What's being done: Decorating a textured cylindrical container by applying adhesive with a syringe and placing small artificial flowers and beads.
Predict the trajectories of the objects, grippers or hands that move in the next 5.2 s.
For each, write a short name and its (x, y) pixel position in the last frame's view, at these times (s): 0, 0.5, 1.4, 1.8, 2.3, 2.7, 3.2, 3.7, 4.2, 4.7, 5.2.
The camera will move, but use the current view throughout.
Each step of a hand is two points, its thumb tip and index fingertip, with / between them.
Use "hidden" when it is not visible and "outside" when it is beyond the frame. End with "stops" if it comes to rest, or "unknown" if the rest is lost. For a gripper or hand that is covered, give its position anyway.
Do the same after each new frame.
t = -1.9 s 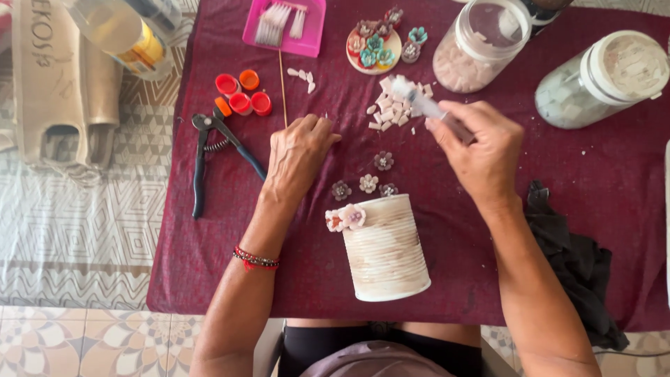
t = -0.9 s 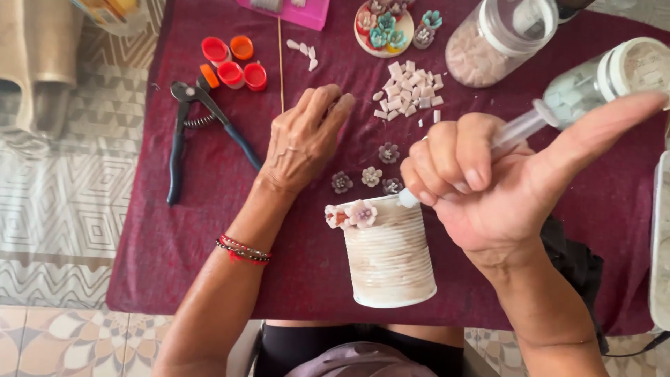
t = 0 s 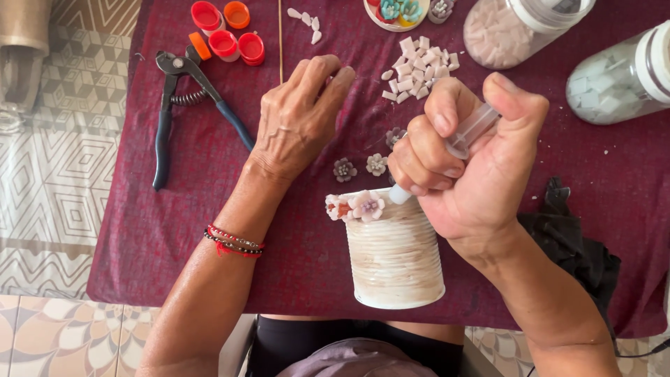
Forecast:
clear plastic glue syringe: (452, 147) (455, 153) (470, 59) (348, 56) (341, 59) (339, 60) (327, 60) (325, 58) (255, 16) (299, 44) (315, 64)
needle with green hub: hidden hidden hidden hidden hidden hidden hidden hidden (329, 87) (333, 81) (382, 55)
left hand: (333, 74)/(348, 73) (328, 71)/(346, 71) (344, 82)/(355, 63) (355, 83)/(359, 33) (349, 77)/(365, 52) (349, 78)/(364, 55) (344, 75)/(335, 63) (343, 67)/(340, 50) (275, 36)/(253, 5) (318, 57)/(304, 58) (343, 73)/(327, 58)
right hand: (495, 84)/(450, 136) (503, 96)/(461, 138) (494, 44)/(477, 31) (363, 70)/(372, 52) (362, 86)/(352, 118) (361, 86)/(365, 122) (354, 82)/(354, 129) (353, 112)/(347, 109) (373, 77)/(360, 77) (342, 106)/(327, 114) (403, 37)/(403, 32)

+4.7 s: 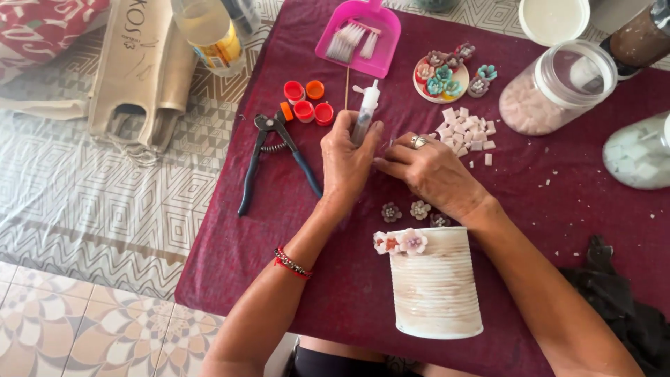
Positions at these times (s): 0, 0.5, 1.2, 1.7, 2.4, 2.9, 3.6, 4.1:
clear plastic glue syringe: (364, 115) (377, 131) (409, 148) stops
needle with green hub: (389, 143) (432, 127) (460, 119) (460, 120) (446, 125) (453, 122) (443, 129) (445, 130)
left hand: (378, 125)/(367, 125) (399, 139)/(386, 126) (415, 156)/(416, 139) (418, 155)/(417, 139) (416, 156)/(416, 137) (417, 157)/(413, 140) (421, 160)/(417, 140) (422, 160)/(415, 140)
right hand: (395, 163)/(381, 168) (449, 114)/(449, 110) (494, 103)/(489, 98) (489, 103)/(482, 100) (456, 113)/(455, 114) (469, 108)/(465, 111) (451, 117)/(451, 118) (458, 115)/(458, 121)

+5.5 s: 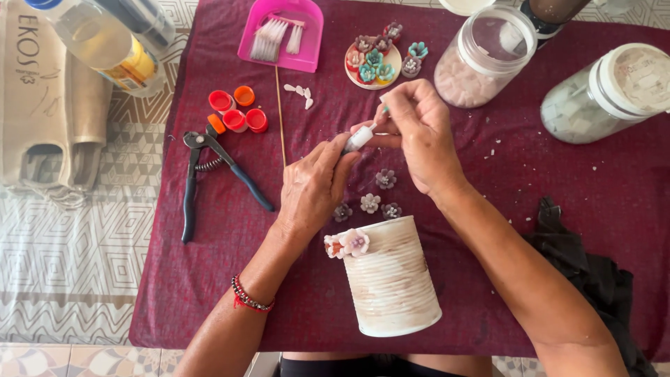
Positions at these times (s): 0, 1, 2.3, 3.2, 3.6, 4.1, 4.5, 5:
clear plastic glue syringe: (351, 146) (347, 147) (357, 155) (342, 150) (344, 145) (346, 147) (345, 146) (312, 129)
needle with green hub: (381, 113) (372, 124) (383, 118) (368, 124) (372, 120) (379, 114) (368, 123) (349, 116)
left hand: (358, 156)/(352, 136) (350, 152)/(342, 132) (363, 168)/(359, 158) (353, 154)/(349, 138) (348, 149)/(338, 140) (351, 154)/(341, 138) (348, 154)/(343, 137) (322, 139)/(310, 123)
right hand: (393, 91)/(390, 98) (373, 108)/(376, 110) (392, 93)/(388, 104) (367, 111)/(372, 111) (379, 100)/(379, 109) (389, 93)/(386, 101) (365, 108)/(367, 109) (354, 126)/(359, 123)

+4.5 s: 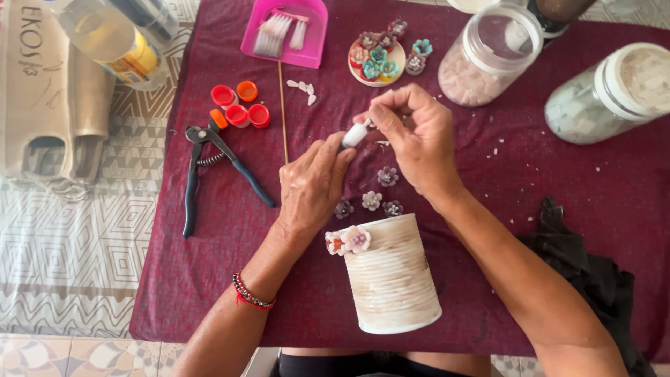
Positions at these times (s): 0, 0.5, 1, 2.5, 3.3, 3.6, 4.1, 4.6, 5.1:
clear plastic glue syringe: (348, 142) (314, 125) (330, 148) (411, 186) (411, 193) (411, 192) (411, 193) (407, 194) (380, 129)
needle with green hub: (372, 119) (352, 113) (353, 139) (349, 135) (348, 135) (349, 135) (348, 135) (349, 136) hidden
left hand: (351, 151)/(346, 133) (325, 135)/(313, 119) (308, 130)/(319, 119) (354, 145)/(362, 167) (352, 144)/(358, 165) (352, 143)/(358, 165) (351, 143)/(357, 165) (350, 143)/(356, 165) (357, 164)/(376, 136)
right hand: (368, 105)/(371, 106) (357, 123)/(362, 120) (337, 150)/(328, 109) (458, 136)/(418, 176) (451, 145)/(429, 179) (448, 148)/(429, 183) (448, 148)/(429, 188) (447, 150)/(423, 185) (447, 112)/(409, 124)

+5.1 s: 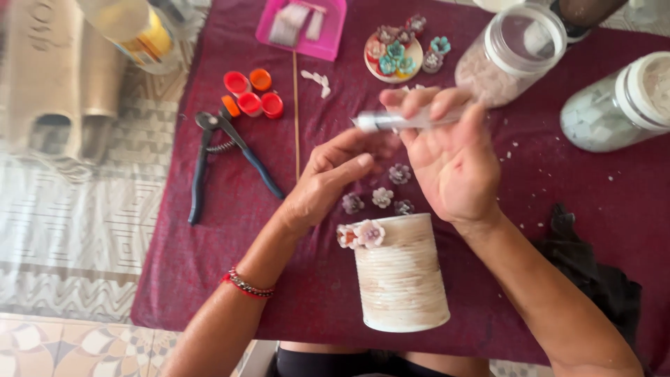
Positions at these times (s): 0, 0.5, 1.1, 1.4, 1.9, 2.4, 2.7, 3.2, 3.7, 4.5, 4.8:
clear plastic glue syringe: (410, 120) (343, 123) (346, 122) (344, 115) (356, 151) (345, 157) (348, 158) stops
clear plastic glue syringe: hidden hidden hidden hidden hidden hidden hidden hidden hidden (352, 138) (377, 133)
beige EKOS canvas bag: (61, 84) (61, 84) (61, 84) (61, 84) (61, 84) (41, 81) (59, 163) (22, 190) (38, 142) (152, 167) (161, 162)
left hand: (372, 159)/(391, 132) (343, 124)/(350, 105) (359, 134)/(354, 110) (359, 135)/(339, 104) (81, 169)/(58, 130) (23, 116)/(19, 125) outside (95, 126)/(92, 131) (63, 105)/(77, 78) (295, 205)/(277, 181) (268, 215)/(274, 189)
right hand: (475, 108)/(434, 119) (359, 147)/(360, 116) (367, 140)/(373, 164) (368, 135)/(362, 135) (359, 174)/(361, 155) (339, 176)/(329, 159) (265, 221)/(250, 203) (192, 194)/(194, 205) (182, 145)/(198, 151) (373, 137)/(392, 81) (400, 130)/(418, 87)

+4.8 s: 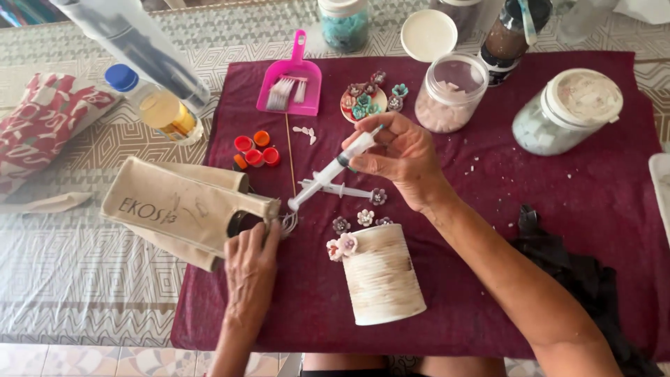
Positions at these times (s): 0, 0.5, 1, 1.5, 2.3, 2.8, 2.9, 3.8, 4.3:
clear plastic glue syringe: (337, 167) (358, 153) (361, 147) (351, 155) (367, 133) (366, 119) (371, 121) (387, 172) (383, 182)
beige EKOS canvas bag: (188, 207) (140, 191) stops
left hand: (273, 243)/(277, 221) (202, 231)/(209, 223) (320, 141)/(324, 126) (327, 157)/(325, 153) (298, 145)/(298, 143) (312, 160)/(313, 155) stops
right hand: (353, 162)/(361, 130) (356, 150)/(362, 126) (350, 152)/(347, 133) (347, 159)/(339, 142) (369, 144)/(358, 118) (379, 167)/(363, 107) (377, 159)/(363, 110) (417, 125)/(404, 175) (396, 138)/(390, 157)

